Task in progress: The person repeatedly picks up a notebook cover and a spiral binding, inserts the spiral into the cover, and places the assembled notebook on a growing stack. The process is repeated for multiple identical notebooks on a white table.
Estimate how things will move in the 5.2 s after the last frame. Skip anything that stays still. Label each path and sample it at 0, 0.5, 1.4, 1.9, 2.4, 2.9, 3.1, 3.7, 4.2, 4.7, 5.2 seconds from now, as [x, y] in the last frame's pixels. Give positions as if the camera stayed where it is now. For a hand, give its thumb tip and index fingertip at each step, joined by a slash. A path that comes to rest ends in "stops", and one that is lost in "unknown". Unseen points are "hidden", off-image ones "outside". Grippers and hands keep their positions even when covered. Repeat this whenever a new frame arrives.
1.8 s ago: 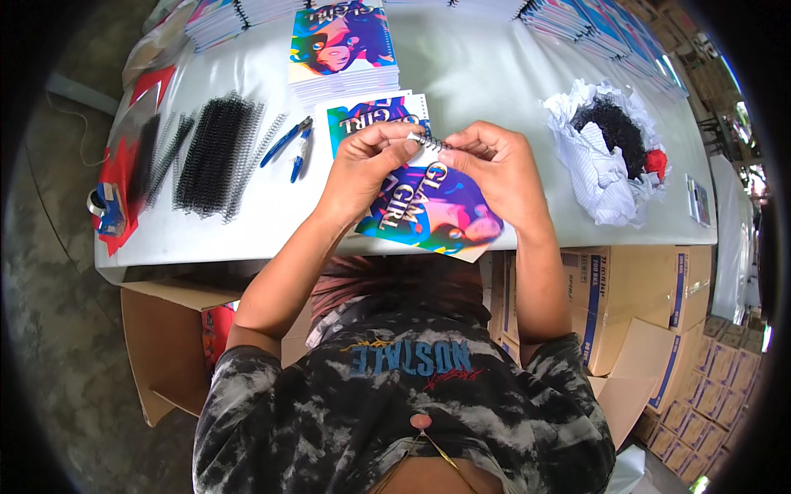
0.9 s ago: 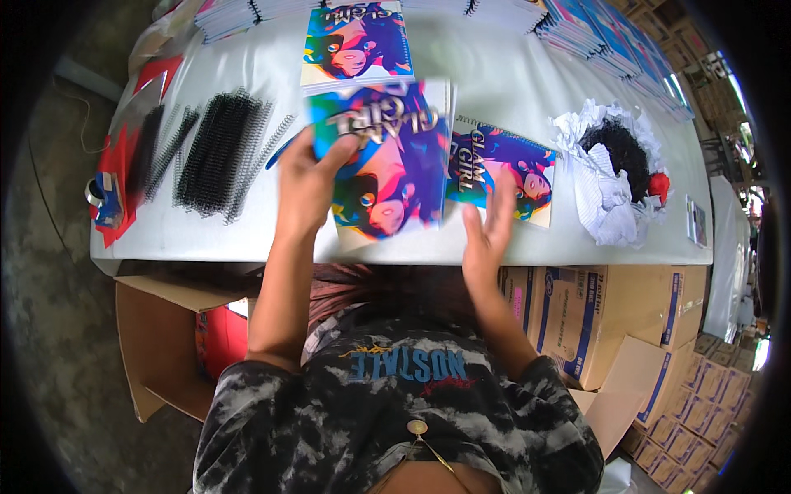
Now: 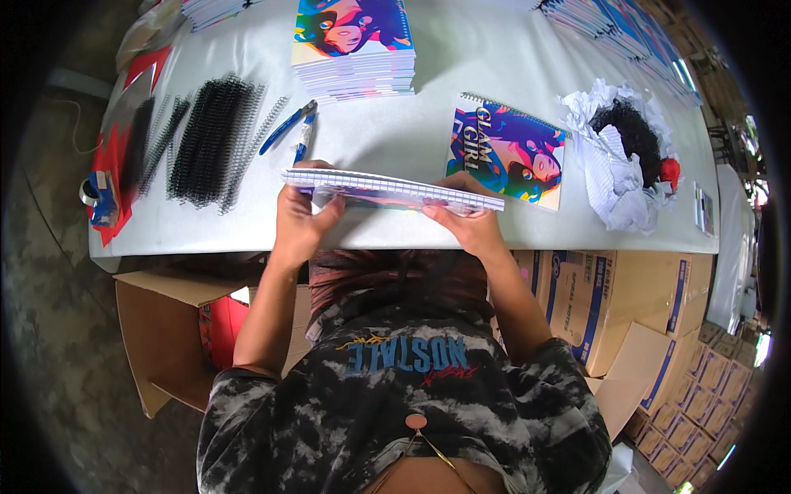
colorful Glam Girl notebook: [393, 191] [381, 199] [383, 165] [382, 158] [378, 166] [380, 163] [376, 168] [370, 178] [347, 199] [353, 204] [352, 215]
black spiral coil: hidden hidden [281, 177] [254, 167] [245, 173] [243, 175] [238, 166] [245, 152] [237, 171] [264, 165] [285, 177]
left hand: [339, 204]/[328, 165] [249, 132]/[236, 127] [304, 158]/[308, 151] [272, 138]/[277, 146] [255, 115]/[273, 144] [263, 130]/[271, 161] [264, 138]/[263, 142] [303, 151]/[272, 89] [317, 220]/[234, 169] [344, 251]/[295, 190] [359, 249]/[319, 174]
right hand: [425, 213]/[434, 191] [423, 207]/[417, 186] [434, 177]/[428, 153] [435, 167]/[427, 146] [430, 172]/[422, 151] [430, 171]/[424, 147] [428, 173]/[420, 151] [424, 185]/[410, 168] [406, 214]/[390, 192] [400, 219]/[388, 197] [398, 213]/[377, 201]

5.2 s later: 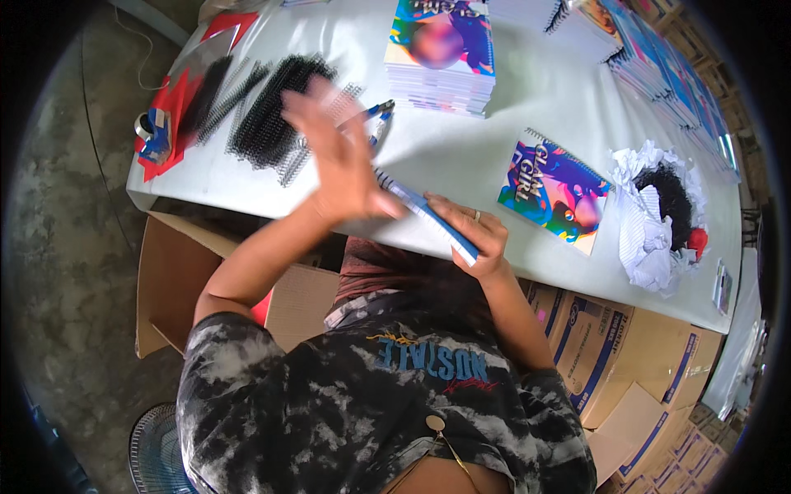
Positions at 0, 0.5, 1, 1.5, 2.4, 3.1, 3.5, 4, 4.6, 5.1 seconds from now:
colorful Glam Girl notebook: [414, 207] [433, 195] [409, 186] [415, 175] [464, 224] [497, 250] [561, 199] [538, 163] [544, 158] [544, 158]
colorful Glam Girl notebook: [440, 35] [440, 35] [440, 35] [440, 35] [440, 35] [440, 35] [440, 35] [440, 35] [440, 35] [456, 48]
black spiral coil: [358, 158] [367, 152] [366, 142] [391, 149] [511, 197] [535, 243] [556, 254] [522, 200] [530, 195] [530, 195]
left hand: [407, 244]/[392, 164] [447, 201]/[433, 145] [426, 256]/[438, 172] [435, 284]/[451, 211] [455, 177]/[462, 170] [484, 212]/[488, 206] [520, 151]/[476, 105] [481, 187]/[502, 135] [476, 116]/[473, 79] [441, 85]/[457, 66]
right hand: [452, 218]/[437, 202] [455, 200]/[455, 173] [436, 212]/[430, 178] [426, 218]/[428, 174] [475, 186]/[477, 175] [493, 227]/[510, 215] [599, 245]/[616, 244] [535, 227]/[578, 207] [568, 215]/[608, 206] [515, 176]/[500, 147]

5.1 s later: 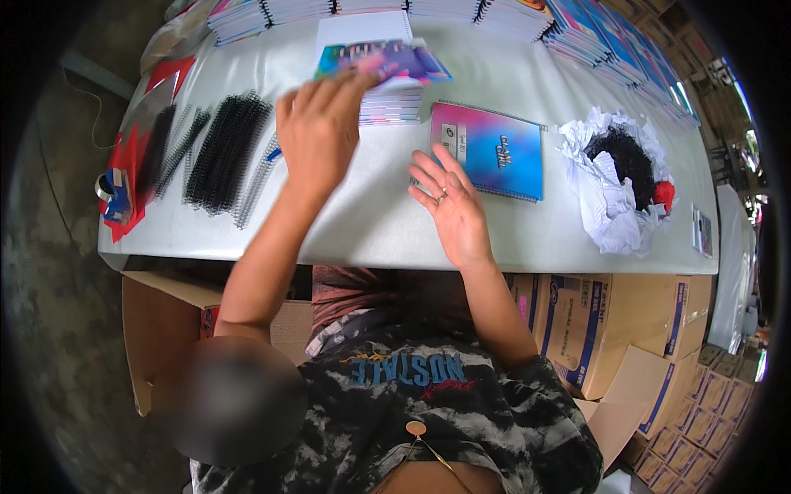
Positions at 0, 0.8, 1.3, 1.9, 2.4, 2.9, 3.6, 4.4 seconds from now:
colorful Glam Girl notebook: [377, 62] [374, 73] [401, 215] [403, 212] [416, 184] [410, 186] [400, 200] [371, 220]
left hand: [363, 104]/[376, 81] [365, 134]/[372, 116] [342, 210]/[343, 184] [262, 162]/[252, 153] [257, 161]/[268, 138] [305, 151]/[309, 168] [315, 173]/[318, 136] [350, 253]/[293, 182]
right hand: [452, 177]/[436, 151] [454, 189]/[440, 159] [441, 218]/[445, 196] [441, 220]/[436, 197] [453, 196]/[452, 174] [449, 200]/[447, 179] [441, 212]/[433, 194] [417, 240]/[406, 219]

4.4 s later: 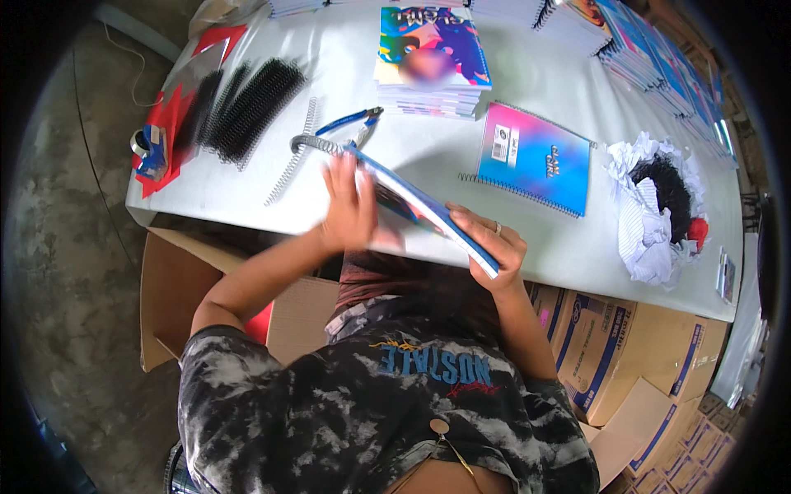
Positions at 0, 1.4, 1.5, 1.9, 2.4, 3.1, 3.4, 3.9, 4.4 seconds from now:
colorful Glam Girl notebook: [420, 207] [424, 220] [436, 200] [423, 206] [431, 182] [491, 270] [485, 258] [519, 244] [523, 226]
black spiral coil: [324, 146] [371, 156] [382, 145] [375, 164] [416, 151] [520, 239] [492, 212] [563, 210] [562, 208]
left hand: [392, 237]/[348, 156] [419, 255]/[402, 166] [423, 281]/[431, 212] [439, 288]/[446, 216] [450, 288]/[466, 209] [437, 171]/[454, 146] [455, 226]/[434, 191] [479, 182]/[498, 173] [488, 175]/[494, 166]
right hand: [464, 235]/[458, 213] [458, 237]/[445, 217] [464, 230]/[455, 208] [444, 223]/[446, 193] [437, 223]/[443, 185] [458, 237]/[509, 146] [500, 165]/[493, 144] [533, 205]/[549, 192] [534, 200]/[541, 188]

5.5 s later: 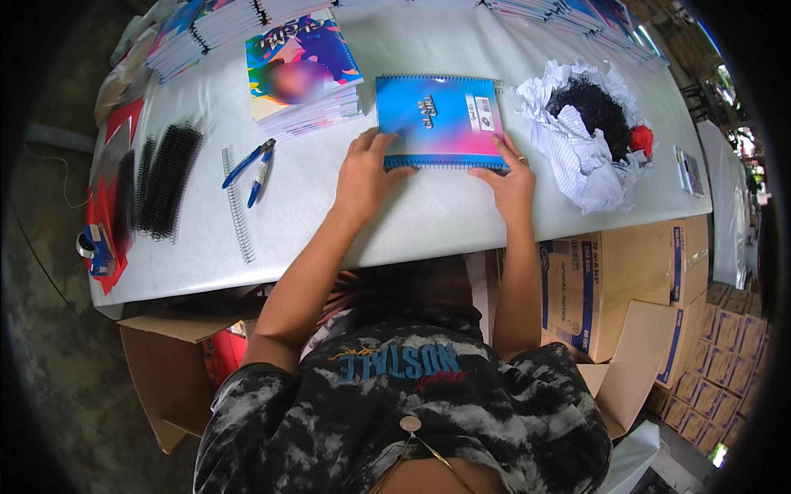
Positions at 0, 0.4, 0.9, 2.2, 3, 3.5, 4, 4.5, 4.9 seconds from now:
colorful Glam Girl notebook: [302, 64] [297, 60] [295, 40] [367, 198] [375, 184] [370, 191] [355, 204] [337, 241] [323, 245]
black spiral coil: [236, 205] [236, 205] [236, 205] [236, 205] [247, 204] [227, 190] [238, 179] [246, 210] [222, 227]
left hand: [408, 174]/[392, 136] [300, 113]/[293, 77] [292, 83]/[287, 67] [310, 216]/[299, 181] [253, 188]/[267, 197] [257, 182]/[252, 173] [292, 190]/[255, 139] [323, 281]/[282, 229] [286, 255]/[214, 212]
right hand: [475, 172]/[496, 139] [478, 158]/[515, 125] [410, 184]/[402, 150] [410, 206]/[407, 187] [419, 190]/[415, 167] [413, 197]/[404, 176] [405, 213]/[387, 195] [373, 246]/[361, 227] [362, 247]/[347, 230]

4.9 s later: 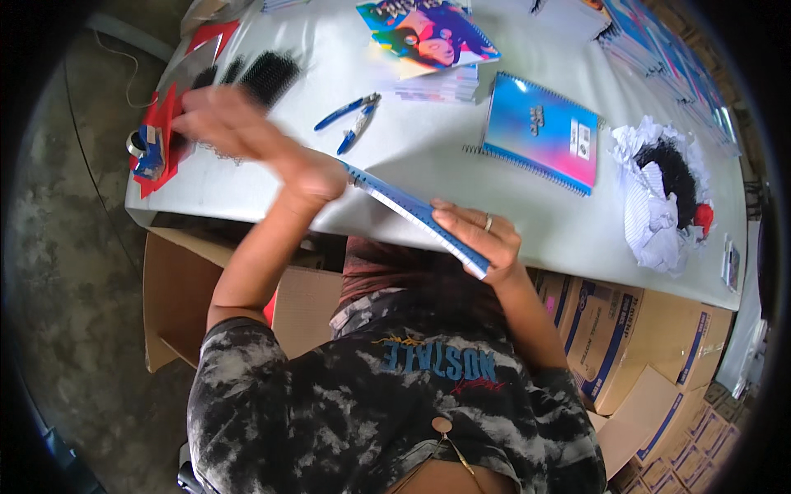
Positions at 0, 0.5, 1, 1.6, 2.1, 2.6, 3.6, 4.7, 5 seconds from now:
colorful Glam Girl notebook: [414, 212] [420, 211] [422, 195] [422, 177] [448, 163] [463, 205] [544, 134] stops
colorful Glam Girl notebook: [428, 35] [428, 35] [428, 35] [428, 35] [428, 35] [428, 35] [433, 31] [456, 172] [458, 175]
black spiral coil: [309, 161] [330, 156] [377, 156] [387, 150] [463, 163] [516, 179] [528, 166] stops
small bunch of black spiral coils: hidden hidden hidden hidden hidden hidden hidden [278, 124] [302, 124]
left hand: [371, 210]/[316, 140] [399, 247]/[354, 151] [427, 276]/[426, 202] [431, 289]/[448, 223] [442, 216]/[434, 143] [457, 150]/[466, 136] [468, 70]/[462, 45] [308, 107]/[294, 101] [305, 110]/[290, 103]
right hand: [450, 228]/[444, 206] [456, 223]/[440, 204] [443, 213]/[437, 185] [423, 216]/[429, 172] [429, 250]/[476, 135] [471, 169]/[487, 157] [575, 182]/[608, 179] [496, 196]/[495, 172] [500, 201]/[497, 178]

